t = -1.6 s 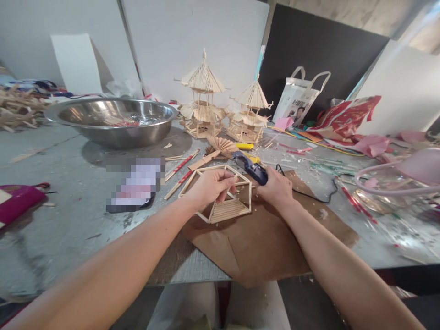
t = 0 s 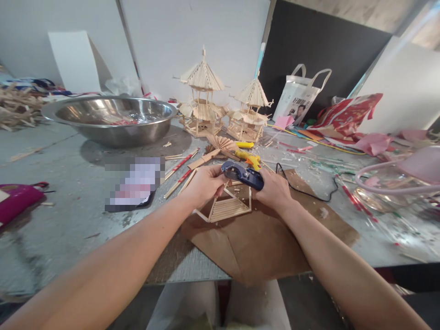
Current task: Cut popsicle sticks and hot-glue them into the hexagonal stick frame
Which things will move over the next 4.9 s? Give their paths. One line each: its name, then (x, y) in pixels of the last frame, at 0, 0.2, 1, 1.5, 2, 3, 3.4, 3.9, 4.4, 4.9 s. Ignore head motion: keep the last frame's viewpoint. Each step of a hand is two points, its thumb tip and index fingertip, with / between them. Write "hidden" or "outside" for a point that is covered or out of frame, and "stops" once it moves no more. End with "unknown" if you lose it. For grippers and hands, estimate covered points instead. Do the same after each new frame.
blue-handled cutting pliers: (246, 174) (246, 175) (245, 175) (245, 175) (253, 171) (243, 187) (238, 199) (253, 170) (249, 173) (246, 175)
left hand: (234, 176)/(230, 183) (233, 175)/(230, 183) (232, 176)/(227, 182) (235, 178)/(229, 182) (239, 178)/(230, 177) (239, 191)/(239, 187) (236, 202)/(235, 202) (236, 182)/(229, 184) (239, 183)/(231, 184) (239, 185)/(233, 183)
right hand: (253, 186)/(256, 178) (255, 188)/(257, 180) (255, 189)/(255, 179) (255, 188)/(257, 183) (250, 182)/(254, 177) (248, 196)/(242, 184) (247, 202)/(238, 187) (255, 184)/(257, 167) (255, 187)/(254, 170) (254, 188)/(252, 173)

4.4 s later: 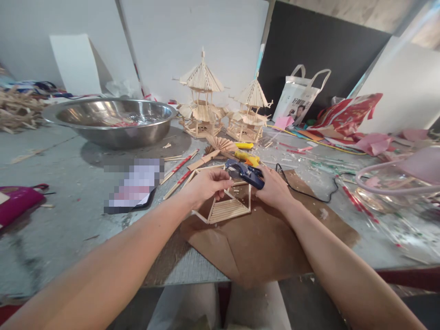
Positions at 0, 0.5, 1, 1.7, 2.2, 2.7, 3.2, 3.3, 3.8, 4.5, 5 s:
right hand: (255, 188)/(253, 171) (253, 189)/(252, 174) (255, 191)/(253, 177) (256, 191)/(256, 182) (255, 185)/(255, 174) (253, 190)/(252, 173) (254, 191)/(253, 177) (254, 190)/(255, 179) (254, 190)/(252, 174) (255, 191)/(257, 181) (253, 191)/(252, 178)

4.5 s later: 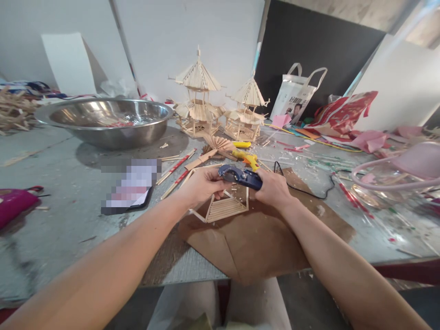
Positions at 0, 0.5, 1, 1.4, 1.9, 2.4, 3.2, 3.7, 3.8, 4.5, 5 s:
blue-handled cutting pliers: (245, 177) (243, 176) (244, 175) (244, 175) (245, 175) (244, 175) (244, 176) (246, 174) (250, 170) (283, 163) (283, 168)
short wooden stick piece: (228, 184) (228, 184) (229, 182) (225, 180) (226, 180) (225, 180) (225, 181) (230, 180) (231, 178) (226, 187) (227, 194)
left hand: (233, 185)/(231, 185) (234, 185)/(231, 184) (233, 185)/(230, 184) (232, 182)/(229, 183) (232, 183)/(230, 182) (232, 183)/(229, 183) (234, 184)/(231, 183) (234, 184)/(230, 185) (233, 185)/(229, 186) (228, 188)/(225, 190) (224, 196)/(223, 197)
right hand: (253, 189)/(254, 180) (250, 189)/(249, 177) (251, 188)/(251, 179) (252, 188)/(250, 171) (250, 188)/(250, 172) (251, 189)/(249, 171) (251, 189)/(251, 177) (252, 187)/(255, 184) (254, 182)/(257, 179) (276, 169)/(294, 168) (274, 171)/(292, 169)

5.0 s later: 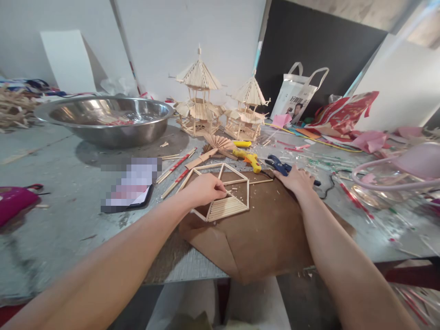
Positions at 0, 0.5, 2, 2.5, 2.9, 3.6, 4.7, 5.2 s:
right hand: (275, 171)/(293, 169) (243, 185)/(238, 182) (239, 199)/(230, 199) (241, 199)/(232, 201) (241, 199)/(232, 201) (242, 199)/(233, 201) (243, 196)/(235, 197) (254, 165)/(257, 164)

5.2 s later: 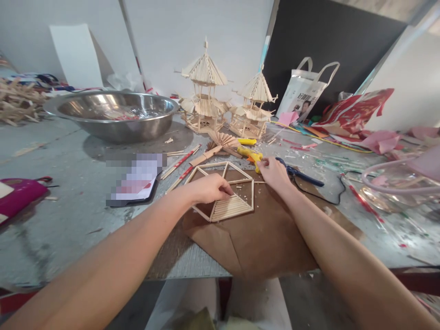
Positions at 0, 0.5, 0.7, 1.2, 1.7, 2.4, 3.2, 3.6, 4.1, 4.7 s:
yellow hot glue gun: (252, 157) (256, 149) (257, 146) (266, 147) (264, 165) (252, 172) (255, 169) (255, 169) (256, 169) (264, 158)
short wooden stick piece: (233, 193) (232, 192) (232, 188) (228, 178) (223, 168) (222, 169) (220, 168) (220, 168) (220, 167) (225, 165)
fan-shaped wooden stick piece: (224, 141) (229, 146) (231, 148) (244, 157) stops
left hand: (228, 199)/(232, 196) (227, 195)/(231, 195) (228, 193)/(229, 193) (230, 181)/(227, 182) (226, 174)/(222, 178) (225, 174)/(223, 176) (222, 165)/(220, 167) (222, 165)/(219, 168) (222, 164)/(219, 167) (227, 170)/(227, 171)

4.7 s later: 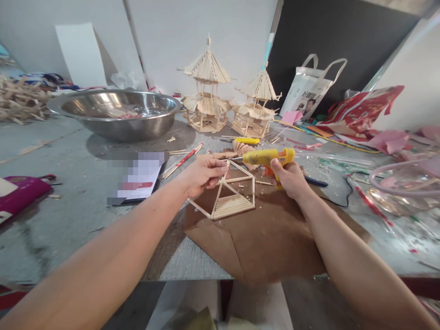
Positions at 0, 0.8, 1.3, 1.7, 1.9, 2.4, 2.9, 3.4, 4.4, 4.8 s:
yellow hot glue gun: (269, 159) (267, 159) (268, 159) (264, 171) (256, 176) (254, 177) (256, 177) (265, 172) stops
short wooden stick piece: (228, 165) (229, 168) (230, 170) (227, 172) (229, 176) (229, 179) (230, 180) (232, 189) stops
left hand: (230, 170)/(230, 171) (231, 171)/(230, 173) (231, 173)/(229, 175) (230, 176)/(225, 179) (231, 179)/(226, 183) (231, 182)/(228, 184) (231, 183)/(229, 186) (231, 190)/(229, 190) (230, 195)/(231, 195) (231, 195)/(230, 195)
right hand: (271, 160)/(267, 172) (269, 163)/(266, 173) (269, 162)/(268, 175) (268, 167)/(267, 182) (258, 176)/(261, 185) (253, 178)/(260, 188) (256, 177)/(260, 186) (267, 169)/(272, 184) (270, 166)/(272, 181) (269, 166)/(271, 181)

